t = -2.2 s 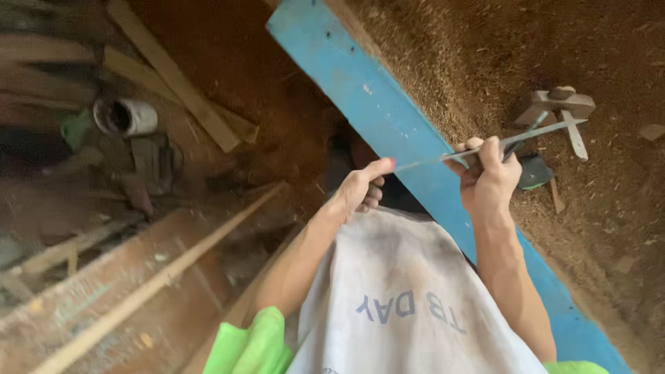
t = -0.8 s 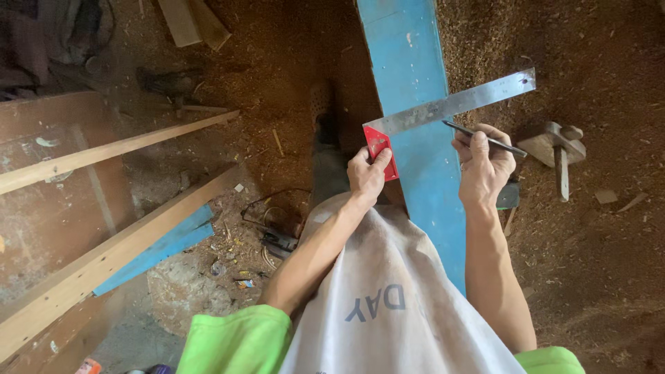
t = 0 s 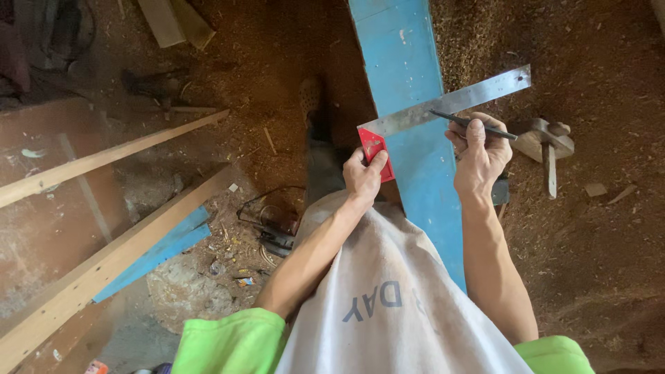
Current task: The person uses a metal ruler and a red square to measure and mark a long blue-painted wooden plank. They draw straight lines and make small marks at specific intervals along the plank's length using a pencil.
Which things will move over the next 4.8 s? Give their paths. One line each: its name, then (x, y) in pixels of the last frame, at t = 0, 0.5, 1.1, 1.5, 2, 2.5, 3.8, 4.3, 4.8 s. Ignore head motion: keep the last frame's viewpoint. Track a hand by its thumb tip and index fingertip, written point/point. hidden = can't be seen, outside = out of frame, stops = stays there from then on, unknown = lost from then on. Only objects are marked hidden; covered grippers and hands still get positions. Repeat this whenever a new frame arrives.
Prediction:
black pencil: (474, 125) (475, 122) (449, 106) (457, 93) (491, 79) (380, 119) (480, 135) (435, 109) (480, 74)
right hand: (477, 119)/(475, 116) (481, 117)/(479, 116) (446, 102)/(446, 102) (453, 86)/(455, 88) (473, 75)/(470, 86) (372, 118)/(377, 116) (484, 126)/(483, 129) (433, 102)/(431, 105) (466, 71)/(463, 77)

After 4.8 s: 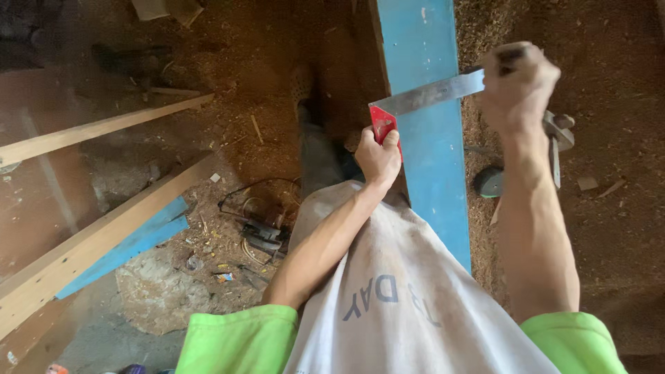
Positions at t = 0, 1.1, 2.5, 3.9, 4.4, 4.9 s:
try square with red handle and steel blade: (434, 92) (429, 21) (426, 23) (280, 4) (340, 56) (378, 106)
black pencil: (504, 58) (483, 101) outside (454, 184) (434, 144) (426, 137)
left hand: (394, 131)/(382, 130) (382, 67)/(371, 67) (383, 66)/(371, 69) (270, 87)/(259, 74) (355, 99)/(338, 81) (400, 153)/(380, 135)
right hand: (490, 54)/(486, 61) (490, 89)/(484, 98) outside (433, 182)/(454, 191) (405, 164)/(449, 146) (396, 138)/(420, 142)

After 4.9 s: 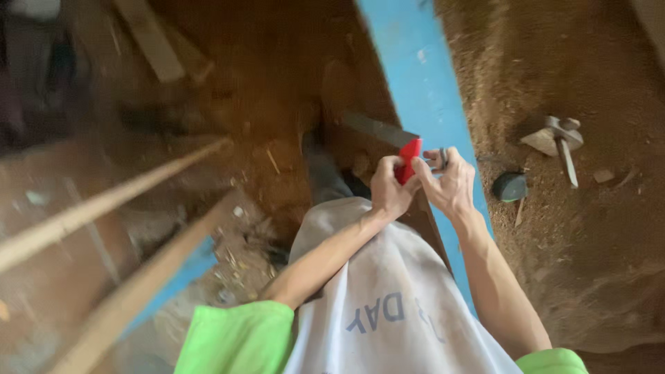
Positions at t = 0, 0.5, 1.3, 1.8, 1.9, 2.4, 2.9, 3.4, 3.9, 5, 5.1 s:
black pencil: (444, 158) (433, 149) (430, 140) (408, 124) (388, 116) (371, 116) (368, 111) (414, 111) (434, 135) (366, 106) (363, 113)
left hand: (421, 174)/(399, 161) (433, 183)/(403, 150) (428, 175)/(401, 145) (430, 172)/(403, 143) (431, 172)/(403, 142) (429, 173)/(400, 141) (428, 173)/(402, 142) (430, 171)/(402, 143) stops
right hand: (416, 163)/(438, 163) (416, 153)/(432, 157) (412, 150)/(427, 152) (400, 113)/(408, 113) (383, 119)/(393, 115) (384, 133)/(384, 122) (381, 128)/(380, 122) (405, 122)/(425, 122) (416, 150)/(431, 145) (369, 119)/(381, 110) (364, 124)/(379, 117)

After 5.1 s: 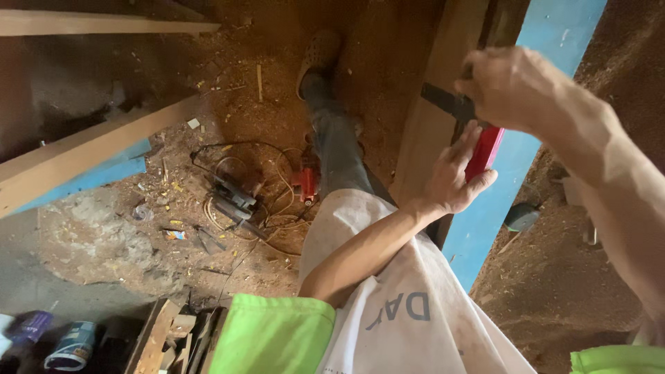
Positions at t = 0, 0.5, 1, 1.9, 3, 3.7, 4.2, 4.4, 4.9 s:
try square with red handle and steel blade: (465, 109) (471, 108) (479, 113) (507, 37) (502, 25) (501, 25) (488, 26) (495, 26) (494, 23)
black pencil: (467, 73) (483, 76) (545, 150) (557, 65) (552, 61) outside outside outside outside
left hand: (494, 174)/(476, 126) (495, 173)/(476, 125) (494, 175)/(474, 128) (516, 92)/(503, 46) (515, 88)/(502, 43) (530, 94)/(524, 57) (532, 90)/(506, 43) stops
right hand: (464, 88)/(479, 87) (482, 85)/(490, 85) (536, 128)/(532, 144) (521, 63)/(537, 66) (522, 58)/(533, 71) outside (491, 2)/outside outside outside

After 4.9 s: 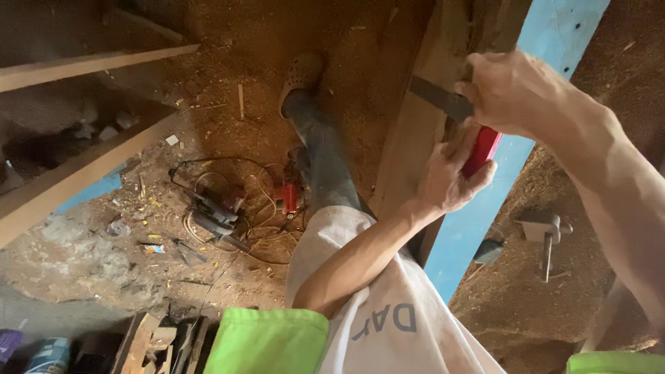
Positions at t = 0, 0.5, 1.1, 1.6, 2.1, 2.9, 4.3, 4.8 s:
try square with red handle and steel blade: (462, 107) (474, 101) (479, 93) (480, 92) (480, 94) (479, 94) (469, 90) (478, 95)
black pencil: (467, 73) (547, 104) (529, 124) (524, 122) (523, 124) (521, 124) (478, 40) (539, 40)
left hand: (493, 167)/(473, 123) (501, 161)/(480, 117) (503, 157)/(481, 106) (502, 154)/(482, 105) (499, 154)/(482, 106) (503, 156)/(481, 106) (504, 152)/(485, 102) (507, 147)/(488, 107)
right hand: (464, 87)/(484, 90) (532, 106)/(534, 120) (503, 131)/(518, 137) (502, 129)/(515, 136) (501, 132)/(513, 136) (502, 130)/(514, 135) (480, 64)/(504, 62) (534, 69)/(553, 83)

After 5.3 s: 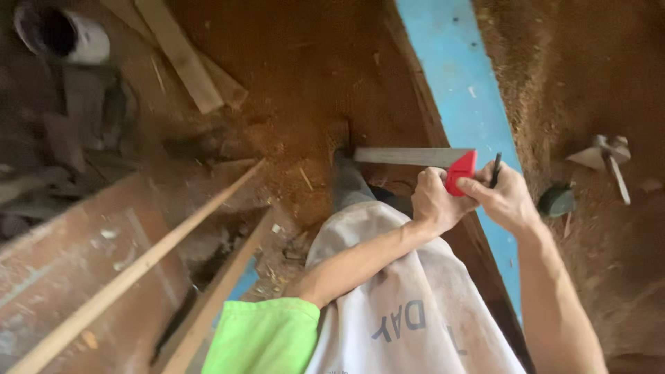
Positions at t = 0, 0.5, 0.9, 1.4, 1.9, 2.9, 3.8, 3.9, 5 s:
try square with red handle and steel blade: (431, 157) (606, 146) (617, 150) (622, 133) (653, 169) (573, 361) (586, 313) (583, 306) (579, 310)
black pencil: (495, 171) (566, 214) (518, 259) (484, 278) (500, 303) (494, 357) (493, 315) (493, 316) (560, 348)
left hand: (482, 197)/(450, 180) (492, 276)/(486, 250) (464, 248)/(464, 232) (525, 144)/(556, 115) (543, 188)/(547, 164) (506, 299)/(560, 303) (489, 299)/(526, 304) (484, 293)/(516, 303) (485, 301)/(513, 306)
right hand: (469, 178)/(487, 183) (579, 187)/(581, 202) (499, 247)/(503, 261) (477, 270)/(475, 268) (501, 290)/(493, 288) (505, 345)/(503, 346) (500, 301)/(496, 302) (500, 300)/(496, 302) (562, 345)/(563, 341)

